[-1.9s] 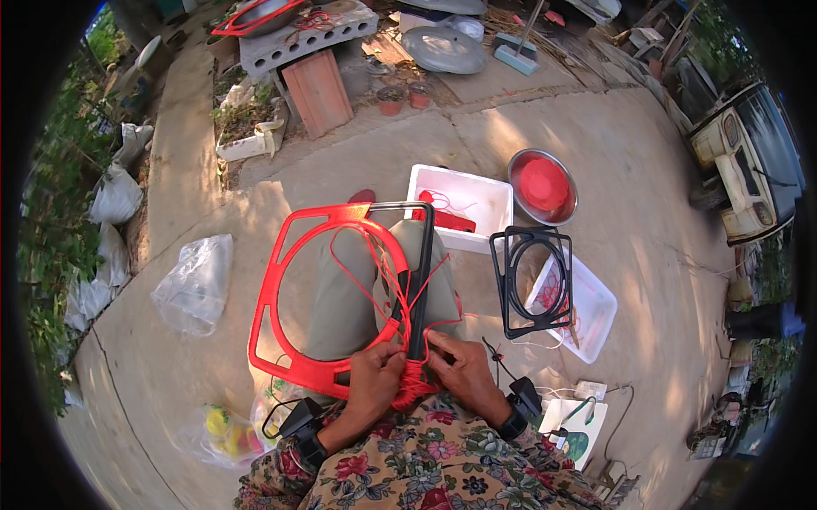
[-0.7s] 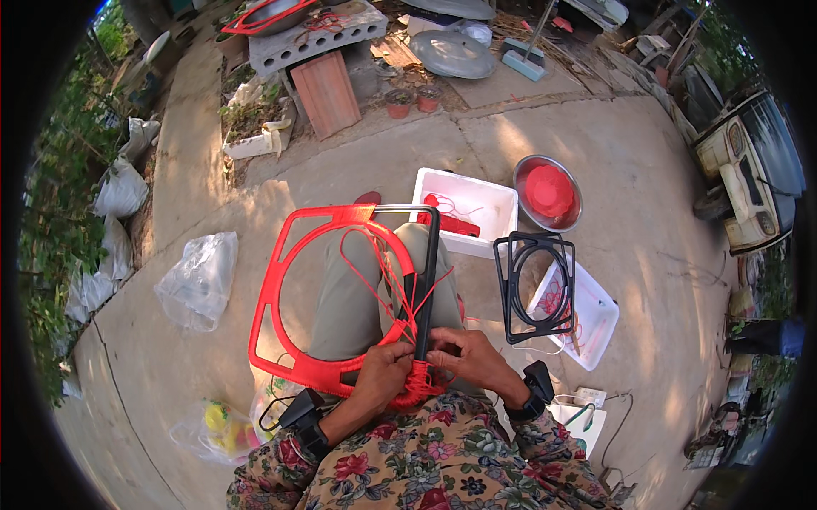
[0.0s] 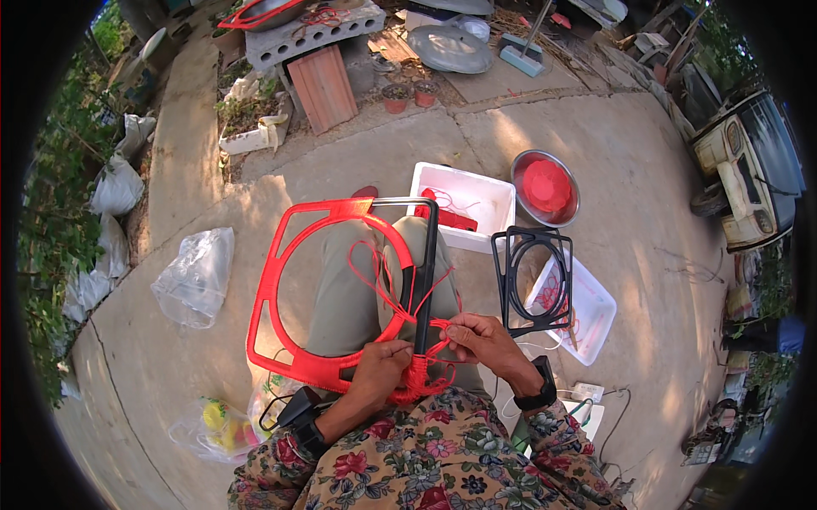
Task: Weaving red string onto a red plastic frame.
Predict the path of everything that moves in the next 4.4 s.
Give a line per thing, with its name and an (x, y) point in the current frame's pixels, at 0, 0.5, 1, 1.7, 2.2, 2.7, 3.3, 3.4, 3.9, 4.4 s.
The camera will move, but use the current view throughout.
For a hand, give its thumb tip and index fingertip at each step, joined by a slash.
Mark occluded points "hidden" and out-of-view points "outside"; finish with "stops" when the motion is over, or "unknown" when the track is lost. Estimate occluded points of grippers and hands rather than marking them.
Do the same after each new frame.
bundle of red string: (428, 321) (574, 320) (484, 344) (491, 365) (496, 344) (485, 310) (484, 321) (480, 326) (453, 336) (456, 337)
left hand: (408, 350)/(421, 352) (406, 352)/(415, 354) (413, 357)/(420, 357) (414, 352)/(423, 351) (410, 352)/(413, 356) (392, 341)/(401, 352) (401, 347)/(412, 353) (404, 347)/(413, 353) (408, 351)/(412, 349) (414, 352)/(420, 347)
right hand: (450, 331)/(446, 340) (616, 305)/(610, 312) (502, 324)/(487, 319) (484, 381)/(489, 392) (494, 358)/(494, 368) (478, 326)/(472, 340) (475, 317)/(468, 316) (462, 325)/(455, 325) (427, 354)/(432, 359) (431, 355)/(435, 353)

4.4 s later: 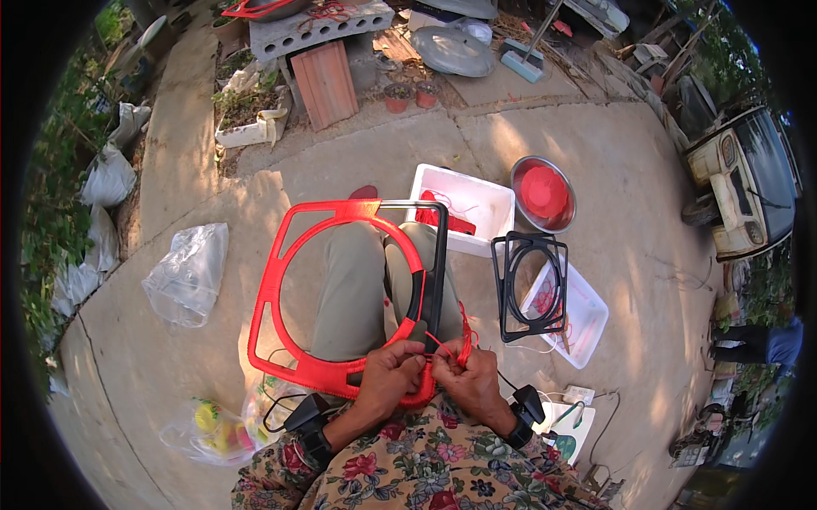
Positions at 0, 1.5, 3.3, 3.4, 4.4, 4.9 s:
bundle of red string: (463, 342) (464, 329) (483, 319) stops
left hand: (421, 357)/(425, 352) (412, 346)/(411, 345) (421, 337)/(422, 339) (419, 337)/(420, 338) (424, 323)/(424, 323) (420, 323)/(423, 318)
right hand: (439, 360)/(443, 358) (426, 358)/(424, 353) (469, 317)/(464, 306) (467, 318)/(462, 306) (477, 304)/(472, 303) (456, 321)/(451, 307)

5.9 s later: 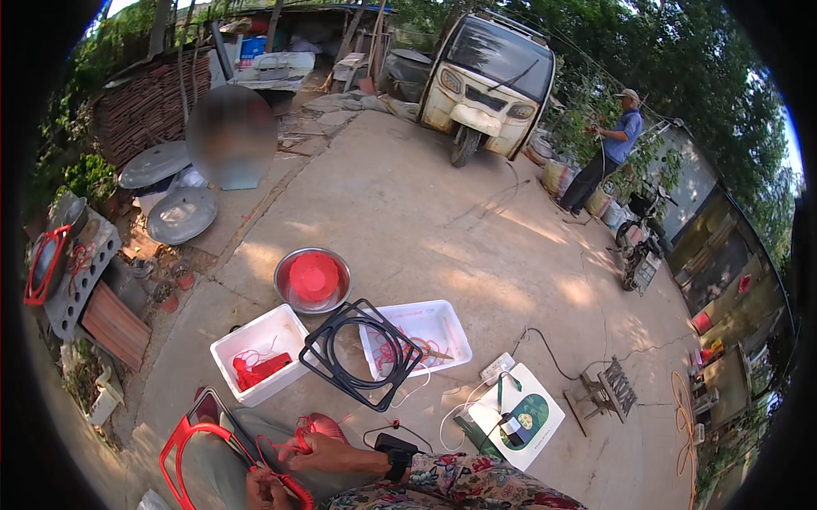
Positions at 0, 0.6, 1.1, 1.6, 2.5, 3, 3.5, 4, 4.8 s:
red and black plastic frame: (217, 462) (223, 442) (228, 437) (224, 434) (224, 443) (220, 447) (214, 477) stops
bundle of red string: (299, 440) (296, 445) (300, 430) (292, 423) (296, 470) (281, 475) (280, 475) (281, 388) (438, 293)
right hand: (291, 463)/(286, 460) (290, 466)/(288, 464) (285, 438)/(295, 449) (259, 424)/(266, 436) (299, 456)/(297, 452) (282, 467)/(276, 464) (289, 475)/(285, 474) (300, 381)/(291, 387) (441, 283)/(436, 286)

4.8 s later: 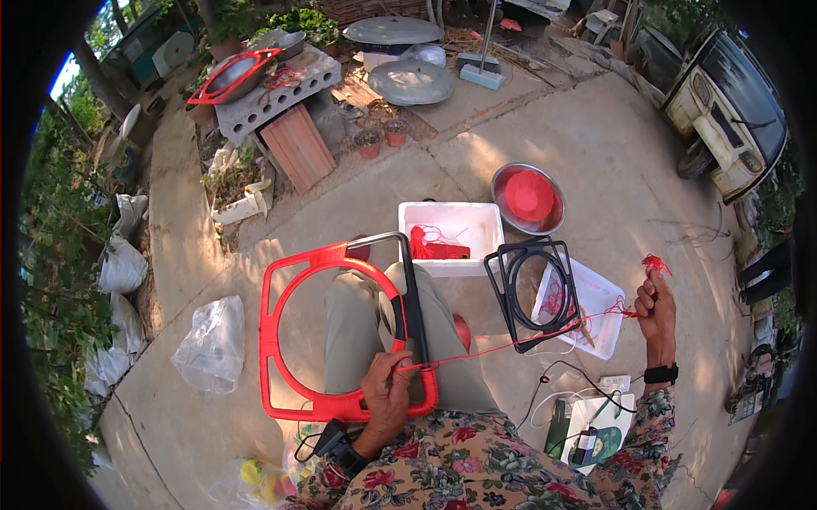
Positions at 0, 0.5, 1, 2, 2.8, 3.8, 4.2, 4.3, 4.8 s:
bundle of red string: (648, 278) (461, 320) (431, 328) (402, 350) (455, 258) (693, 249) (459, 344) (454, 352) (442, 358)
left hand: (408, 363)/(409, 356) (396, 364)/(397, 355) (405, 369)/(405, 356) (395, 366)/(394, 363) (391, 369)/(390, 360) (409, 367)/(412, 364) (416, 364)/(425, 369) (415, 366)/(423, 370) (420, 371)/(426, 377)
right hand: (656, 271)/(650, 271) (460, 337)/(457, 337) (433, 362)/(432, 357) (439, 360)/(432, 345) (470, 261)/(451, 257) (703, 247)/(696, 244) (477, 337)/(457, 335) (467, 351)/(446, 346) (461, 385)/(440, 365)

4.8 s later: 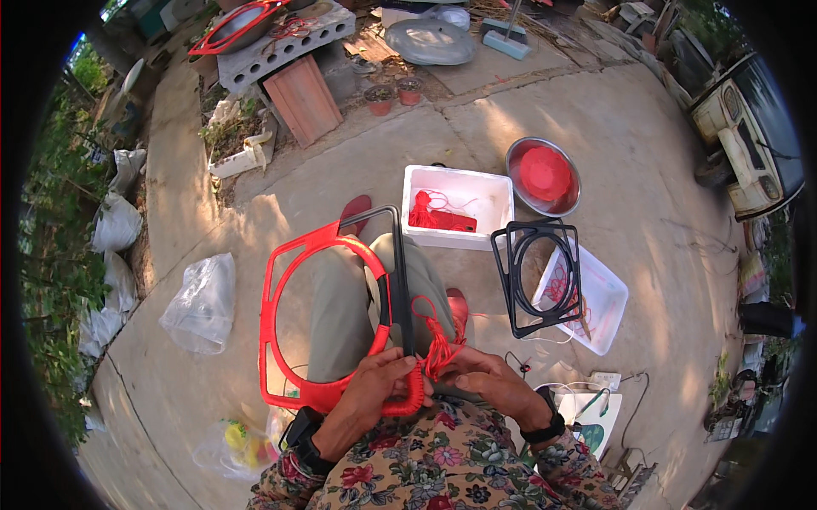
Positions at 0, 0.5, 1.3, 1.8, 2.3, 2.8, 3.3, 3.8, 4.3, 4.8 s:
bundle of red string: (439, 347) (443, 359) (450, 311) (397, 345) (418, 341) (396, 346) (406, 343) (435, 315) (430, 358) (425, 357)
left hand: (413, 359)/(419, 365) (414, 361)/(421, 366) (402, 365)/(403, 350) (391, 352)/(397, 345) (387, 352)/(394, 348) (385, 353)/(393, 349) (386, 352)/(395, 348) (395, 364)/(394, 346) (400, 362)/(406, 354) (393, 363)/(395, 362)
right hand: (457, 380)/(436, 354) (436, 375)/(431, 373) (452, 337)/(454, 334) (413, 357)/(415, 344) (462, 325)/(468, 323) (413, 360)/(403, 340) (436, 365)/(433, 347) (453, 332)/(452, 325) (421, 371)/(418, 361) (432, 378)/(429, 364)

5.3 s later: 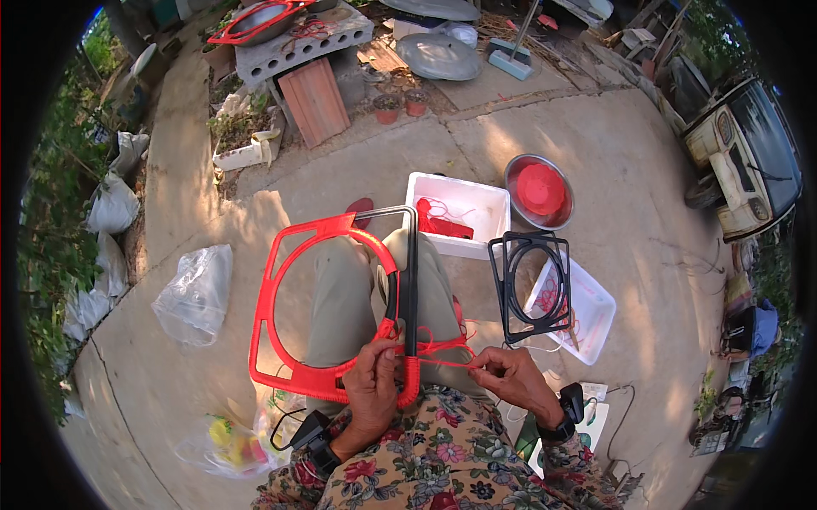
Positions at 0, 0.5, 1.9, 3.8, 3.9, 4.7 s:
red and black plastic frame: (334, 303) (335, 305) (344, 303) (339, 311) (340, 311) (353, 304)
bundle of red string: (440, 348) (403, 331) (639, 350) (458, 376) (458, 376) (483, 346)
left hand: (390, 351)/(394, 345) (390, 352)/(394, 341) (415, 364)/(421, 361) (412, 367)/(415, 358) (411, 367)/(415, 360) (414, 378)/(419, 371)
right hand: (475, 370)/(473, 371) (415, 332)/(409, 314) (667, 318)/(668, 309) (453, 396)/(461, 406) (456, 394)/(463, 405) (484, 334)/(477, 334)

